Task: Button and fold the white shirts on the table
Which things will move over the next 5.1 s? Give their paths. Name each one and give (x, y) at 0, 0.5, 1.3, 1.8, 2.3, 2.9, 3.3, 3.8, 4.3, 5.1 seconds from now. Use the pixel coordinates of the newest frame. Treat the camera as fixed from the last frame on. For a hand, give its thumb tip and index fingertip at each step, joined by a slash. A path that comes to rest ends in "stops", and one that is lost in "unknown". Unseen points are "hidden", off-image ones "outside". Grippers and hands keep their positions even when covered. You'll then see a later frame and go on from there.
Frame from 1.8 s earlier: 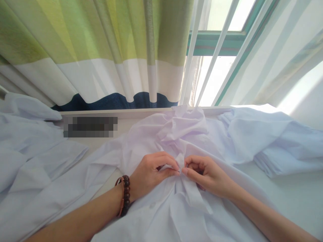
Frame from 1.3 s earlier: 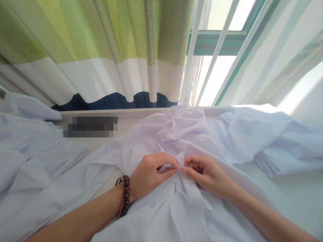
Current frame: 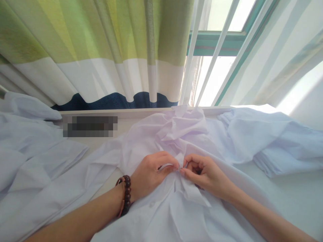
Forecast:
white button-up shirt: (180, 185) (180, 185) (180, 187) (180, 187) (180, 186) (180, 186) (180, 187) (180, 187) (180, 187) (173, 182)
left hand: (175, 167)/(179, 171) (174, 167)/(178, 169) (177, 173)/(178, 170) (177, 175)/(178, 171) (176, 170)/(177, 171) (176, 170)/(178, 172) (177, 171)/(178, 174) (177, 171)/(178, 173) (176, 170)/(179, 172) (175, 169)/(178, 171)
right hand: (179, 171)/(183, 172) (179, 171)/(185, 172) (179, 172)/(184, 174) (179, 174)/(184, 175) (183, 167)/(184, 174) (185, 174)/(184, 176) (184, 175)/(184, 177) (180, 175)/(185, 179) (180, 173)/(183, 178) (175, 168)/(187, 181)

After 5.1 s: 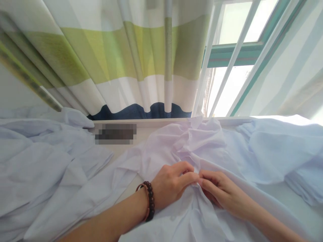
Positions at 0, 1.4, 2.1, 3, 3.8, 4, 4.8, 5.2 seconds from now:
white button-up shirt: (193, 194) (185, 171) (184, 183) (194, 190) (193, 190) (196, 193) (195, 192) (196, 190)
left hand: (195, 180)/(198, 182) (176, 151)/(176, 139) (173, 153)/(169, 151) (185, 187)/(170, 175) (188, 171)/(181, 173) (198, 191)/(188, 191) (196, 188)/(187, 193) (196, 186)/(185, 190)
right hand: (195, 179)/(208, 194) (190, 142)/(197, 150) (208, 183)/(204, 175) (225, 201)/(206, 187) (207, 196)/(199, 194) (203, 195)/(205, 189) (194, 191)/(205, 192) (200, 188)/(200, 182)

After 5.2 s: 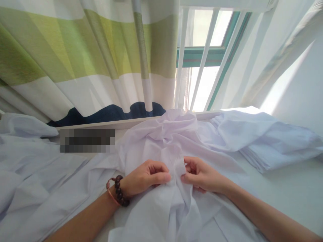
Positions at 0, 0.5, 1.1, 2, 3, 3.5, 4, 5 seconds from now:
left hand: (175, 180)/(166, 186) (178, 180)/(172, 187) (173, 175)/(167, 183) (177, 178)/(177, 171) (175, 182)/(174, 176) (175, 183)/(175, 179) (176, 184)/(173, 182) (178, 179)/(175, 176)
right hand: (180, 181)/(179, 175) (184, 184)/(187, 180) (179, 182)/(180, 180) (175, 170)/(182, 176) (177, 179)/(185, 181) (176, 181)/(187, 182) (186, 177)/(180, 181) (181, 174)/(182, 180)

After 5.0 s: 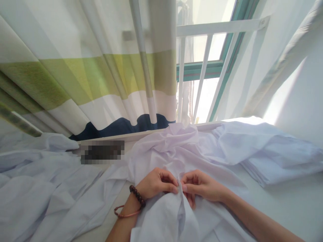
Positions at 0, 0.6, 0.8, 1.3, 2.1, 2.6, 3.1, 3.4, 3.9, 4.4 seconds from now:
white button-up shirt: (180, 192) (184, 180) (183, 176) (189, 192) (186, 192) (186, 192) (183, 191) (184, 191) (186, 194) (185, 194)
left hand: (180, 192)/(178, 188) (185, 184)/(180, 186) (185, 187)/(181, 188) (189, 188)/(182, 189) (185, 191)/(179, 188) (184, 189)/(177, 188) (181, 188)/(173, 188) (181, 188)/(173, 188) (182, 186)/(175, 187) (184, 186)/(186, 178)
right hand: (182, 188)/(184, 193) (186, 174)/(185, 185) (192, 173)/(187, 182) (189, 189)/(190, 190) (184, 187)/(184, 185) (185, 184)/(185, 182) (183, 183)/(182, 181) (183, 182)/(183, 180) (186, 181)/(183, 171) (185, 184)/(184, 177)

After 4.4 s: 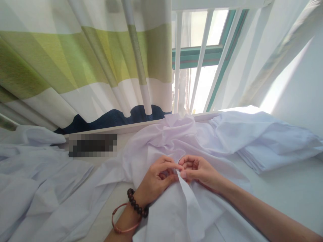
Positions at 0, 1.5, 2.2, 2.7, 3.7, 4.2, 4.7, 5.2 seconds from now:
white button-up shirt: (181, 185) (180, 185) (179, 186) (179, 186) (180, 186) (179, 187) (182, 192) (181, 199)
left hand: (179, 177)/(182, 169) (175, 169)/(176, 173) (175, 168)/(175, 171) (178, 176)/(177, 172) (177, 169)/(173, 178) (177, 173)/(177, 177) (179, 212)/(175, 212) (165, 163)/(163, 148)
right hand: (181, 175)/(179, 167) (179, 173)/(180, 175) (179, 170)/(181, 179) (179, 172)/(183, 180) (181, 169)/(183, 177) (180, 174)/(183, 181) (190, 201)/(194, 210) (188, 157)/(184, 141)

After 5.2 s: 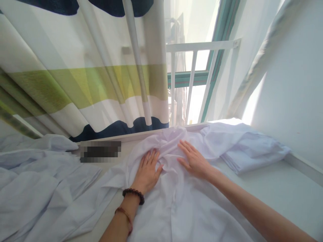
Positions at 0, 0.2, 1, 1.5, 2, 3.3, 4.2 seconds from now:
white button-up shirt: (174, 194) (176, 199) (170, 192) (173, 193) (175, 194) (166, 196) (162, 181)
left hand: (162, 165)/(161, 153) (165, 183)/(163, 163) (146, 131)/(147, 118) (159, 161)/(158, 152) (161, 164)/(159, 152) (154, 160)/(157, 157) (148, 152)/(144, 155)
right hand: (180, 159)/(177, 147) (185, 175)/(182, 159) (177, 135)/(178, 119) (175, 159)/(179, 147) (177, 162)/(179, 149) (161, 143)/(163, 146) (159, 154)/(160, 153)

